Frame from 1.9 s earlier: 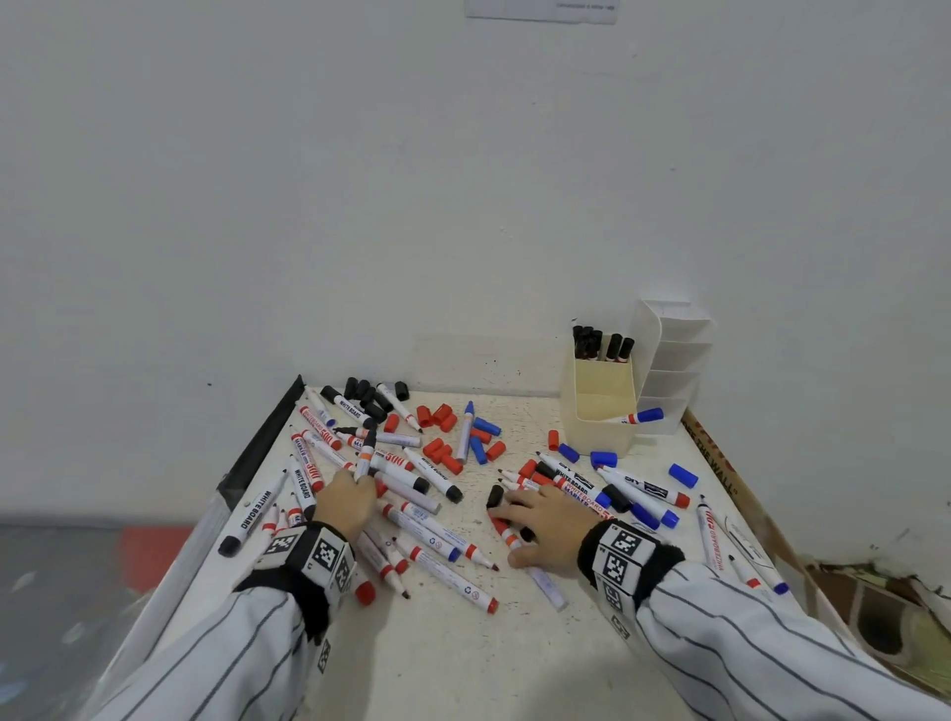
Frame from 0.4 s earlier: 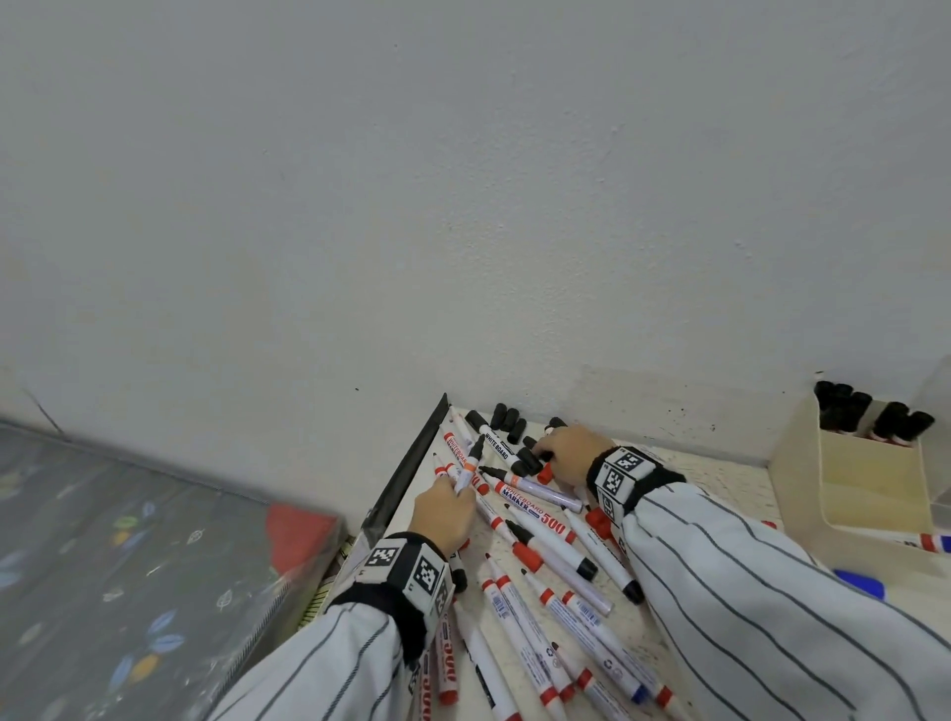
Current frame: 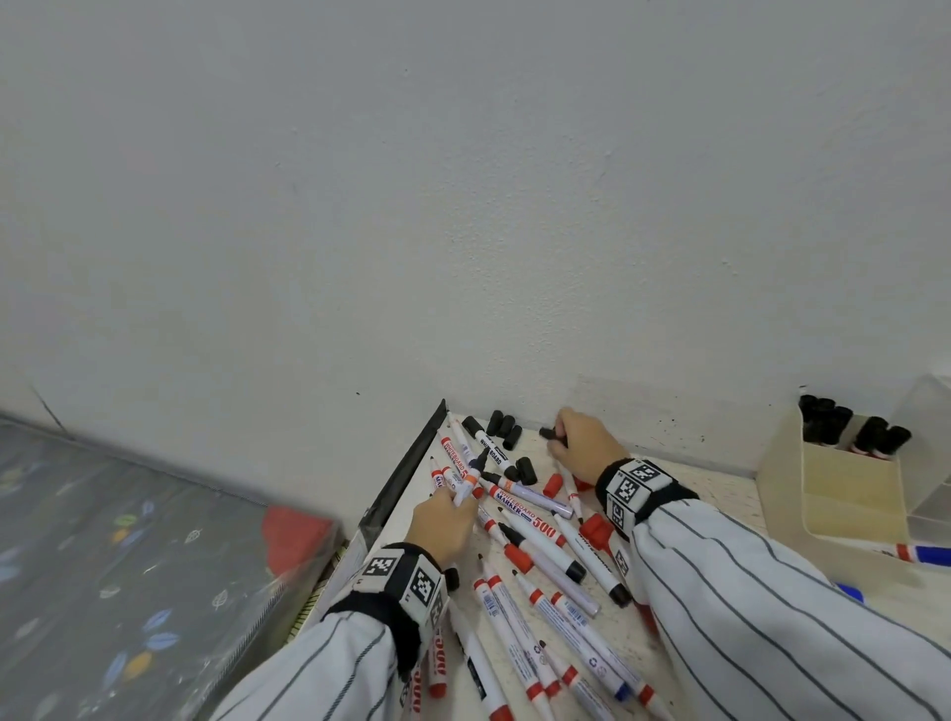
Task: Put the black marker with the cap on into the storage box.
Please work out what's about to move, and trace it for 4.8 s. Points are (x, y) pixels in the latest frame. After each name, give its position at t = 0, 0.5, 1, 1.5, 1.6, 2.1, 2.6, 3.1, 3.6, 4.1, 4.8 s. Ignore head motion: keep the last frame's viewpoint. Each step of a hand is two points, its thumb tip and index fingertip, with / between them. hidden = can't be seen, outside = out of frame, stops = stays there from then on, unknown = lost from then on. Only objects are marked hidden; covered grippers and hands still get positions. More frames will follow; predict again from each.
white marker with black tip: (468, 482) (524, 488) (562, 513) (584, 547) (595, 552) (694, 582) (749, 632) (788, 609) outside outside outside
black marker cap: (551, 434) (568, 449) (599, 504) (622, 540) (634, 552) (761, 593) (800, 642) (832, 614) outside outside outside
left hand: (466, 488)/(460, 507) (515, 489)/(517, 500) (552, 513)/(559, 499) (579, 544)/(574, 587) (587, 551)/(596, 575) (702, 594)/(696, 571) (742, 620)/(740, 668) (794, 609)/(791, 640) (728, 598)/(707, 597) (728, 596)/(711, 593) (703, 506)/(705, 540)
right hand: (552, 439)/(554, 439) (568, 454)/(561, 434) (603, 495)/(590, 494) (623, 526)/(610, 527) (632, 529)/(636, 548) (747, 540)/(765, 595) (777, 578)/(817, 650) (809, 562)/(827, 611) outside outside outside

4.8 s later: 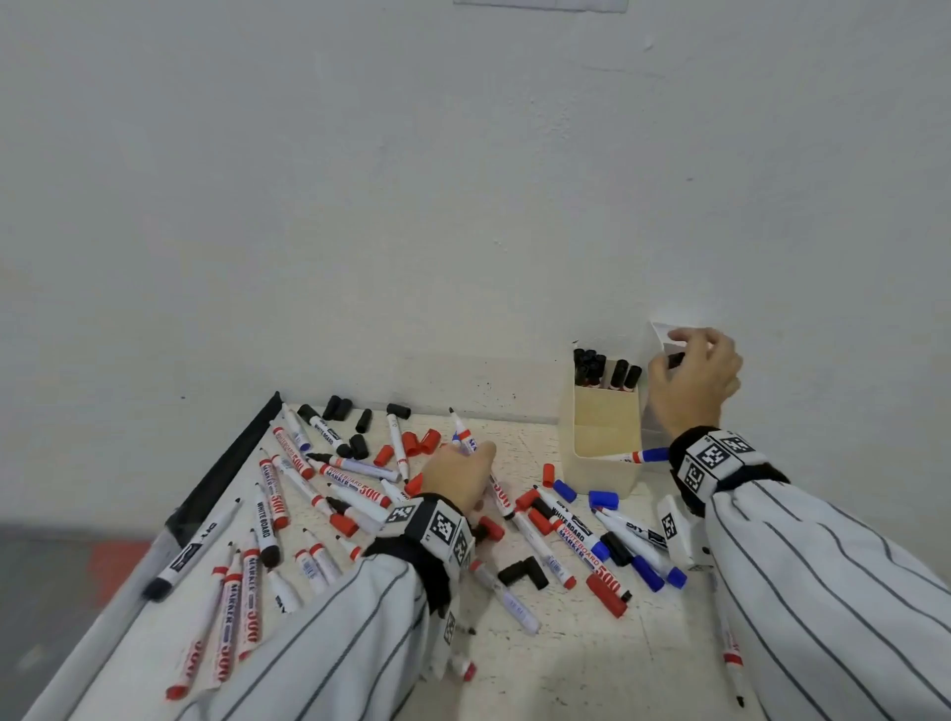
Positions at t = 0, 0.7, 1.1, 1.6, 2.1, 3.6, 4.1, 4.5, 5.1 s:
white marker with black tip: (464, 436) (219, 472) (214, 496) (250, 496) (322, 490) (421, 557) (444, 480) (582, 386) (610, 340)
black marker cap: hidden hidden hidden (453, 508) (429, 438) (444, 533) (480, 443) (615, 362) (643, 319)
left hand: (489, 444)/(490, 471) (225, 469)/(231, 503) (230, 502)/(234, 518) (258, 503)/(262, 514) (317, 492)/(329, 485) (421, 538)/(403, 592) (371, 506)/(385, 523) (387, 524)/(388, 521) (387, 505)/(374, 506)
right hand: (664, 357)/(674, 339) (399, 495)/(386, 497) (417, 503)/(405, 491) (457, 515)/(438, 496) (426, 447)/(417, 436) (441, 495)/(454, 541) (472, 426)/(479, 443) (609, 358)/(608, 346) (648, 319)/(637, 310)

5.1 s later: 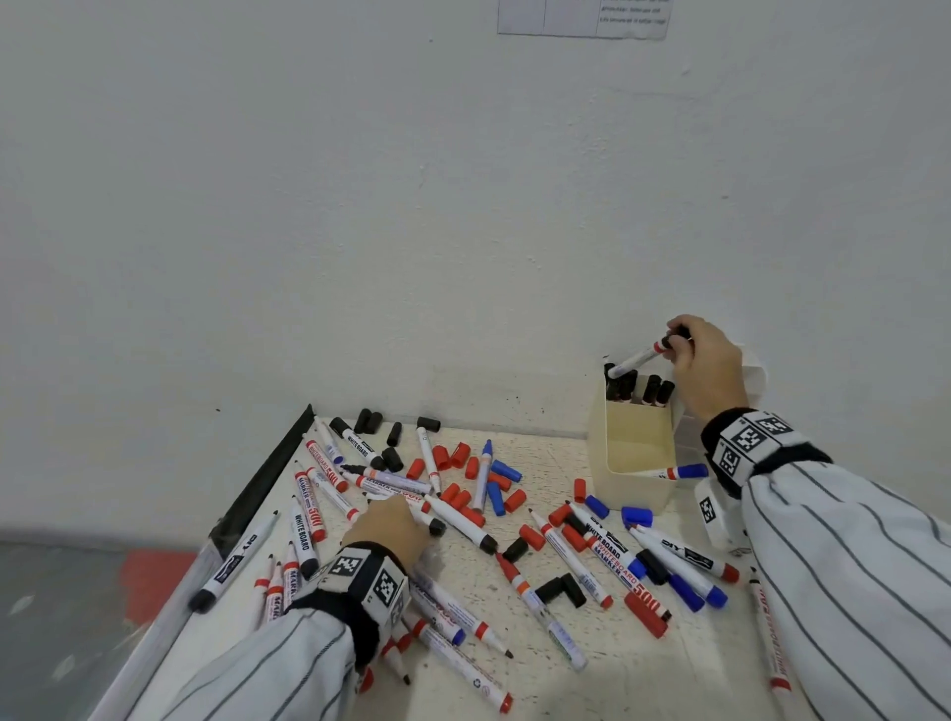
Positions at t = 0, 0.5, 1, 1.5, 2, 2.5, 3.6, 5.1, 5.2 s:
white marker with black tip: (642, 357) (642, 359) (620, 363) (616, 370) hidden hidden hidden hidden hidden
black marker cap: (676, 336) (661, 330) (623, 346) (617, 362) hidden hidden hidden hidden hidden
white marker with black tip: hidden (397, 480) (394, 461) (371, 459) (342, 457) (287, 467) (295, 464) (317, 474) (314, 475)
black marker cap: hidden hidden hidden hidden hidden hidden (364, 421) (386, 446) (384, 446)
left hand: (421, 521)/(407, 521) (410, 480)/(400, 476) (402, 473)/(390, 451) (382, 468)/(370, 449) (345, 465)/(337, 448) (296, 472)/(285, 458) (302, 471)/(296, 457) (316, 480)/(314, 472) (314, 482)/(313, 473)
right hand: (682, 336)/(670, 326) (678, 340)/(655, 321) (622, 358)/(625, 337) (611, 368)/(615, 358) (603, 364)/(594, 361) (403, 438)/(392, 423) (370, 434)/(359, 423) (399, 450)/(374, 443) (395, 455)/(376, 450)

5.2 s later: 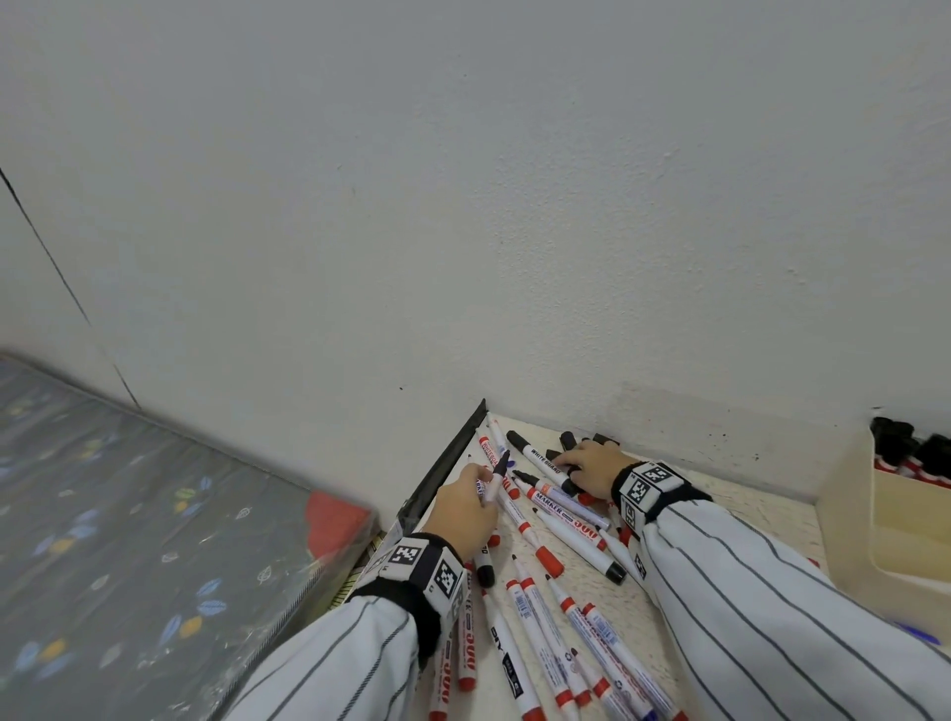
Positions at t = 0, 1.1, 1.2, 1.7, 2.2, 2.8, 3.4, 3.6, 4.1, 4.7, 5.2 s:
white marker with black tip: (495, 479) (569, 512) (581, 521) (645, 548) (728, 540) outside outside outside outside outside outside
black marker cap: (559, 459) (598, 501) (615, 507) (679, 548) (774, 529) outside outside outside outside outside outside
white marker with black tip: hidden hidden hidden hidden hidden hidden (544, 485) (549, 486) (537, 490) (512, 460) (506, 463)
left hand: (495, 486)/(493, 475) (558, 513)/(576, 501) (593, 540)/(594, 514) (639, 558)/(650, 531) (698, 548)/(688, 512) (610, 520)/(592, 489) (608, 519)/(601, 517) (612, 523)/(597, 519) (606, 520)/(583, 519) (530, 497)/(502, 484) (504, 490)/(498, 490)
right hand: (572, 472)/(549, 461) (609, 491)/(605, 492) (620, 484)/(630, 510) (678, 526)/(708, 569) (767, 535)/(765, 534) outside outside outside outside (676, 482)/(651, 465) (585, 461)/(576, 452)

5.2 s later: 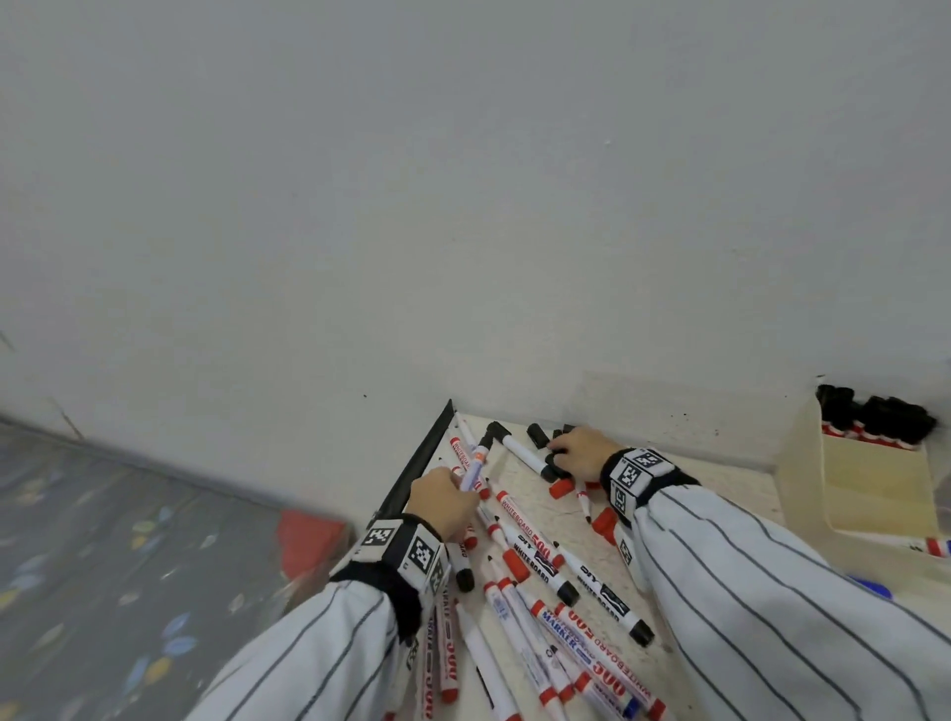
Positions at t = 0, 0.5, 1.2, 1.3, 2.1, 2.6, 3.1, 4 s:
white marker with black tip: (475, 464) (490, 462) (550, 486) (565, 496) (664, 589) (675, 642) (723, 695) (767, 704)
black marker cap: (559, 440) (547, 437) (598, 448) (616, 460) (725, 573) (723, 635) (770, 697) (822, 710)
left hand: (475, 492)/(469, 492) (483, 484)/(481, 491) (527, 488)/(526, 504) (541, 495)/(542, 509) (654, 593)/(658, 570) (680, 637)/(691, 631) (724, 689)/(735, 704) (770, 689)/(766, 658)
right hand: (555, 453)/(545, 445) (552, 438)/(559, 435) (604, 443)/(598, 426) (621, 460)/(611, 443) (736, 561)/(723, 560) (730, 606)/(730, 641) (765, 673)/(771, 719) (806, 673)/outside

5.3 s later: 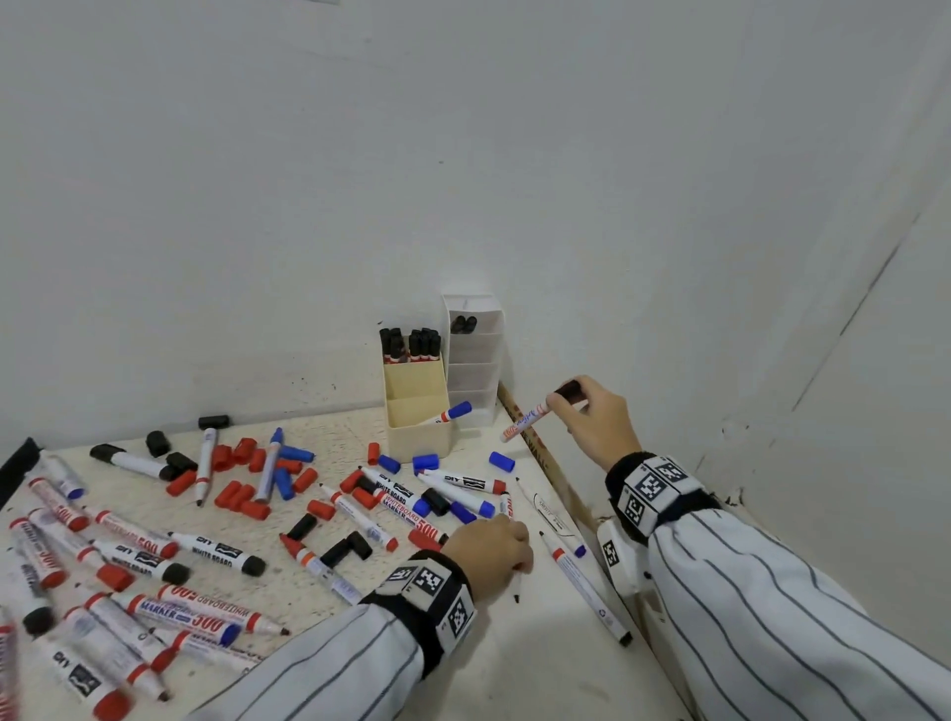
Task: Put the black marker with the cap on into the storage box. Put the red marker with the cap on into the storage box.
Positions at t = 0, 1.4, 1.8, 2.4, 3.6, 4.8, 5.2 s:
white marker with black tip: (532, 416) hidden (481, 325) stops
black marker cap: (568, 391) hidden (484, 322) stops
white marker with red lettering: (510, 538) (162, 444) (106, 500) (163, 512) (204, 497) (254, 457) (328, 367)
black marker cap: hidden (353, 484) (319, 496) (252, 459) hidden (282, 434) (318, 353)
white marker with red band and black end: (585, 589) hidden hidden hidden hidden (504, 535) (441, 465)
left hand: (514, 562)/(536, 550) (180, 446)/(196, 453) (136, 503)/(141, 490) (176, 521)/(193, 494) (260, 473)/(235, 535) (289, 443)/(285, 421) (331, 360)/(329, 342)
right hand: (552, 394)/(554, 399) (447, 316)/(442, 314) (317, 511)/(303, 505) (257, 463)/(238, 455) (258, 502)/(240, 477) (486, 470)/(490, 481) (448, 422)/(435, 428)

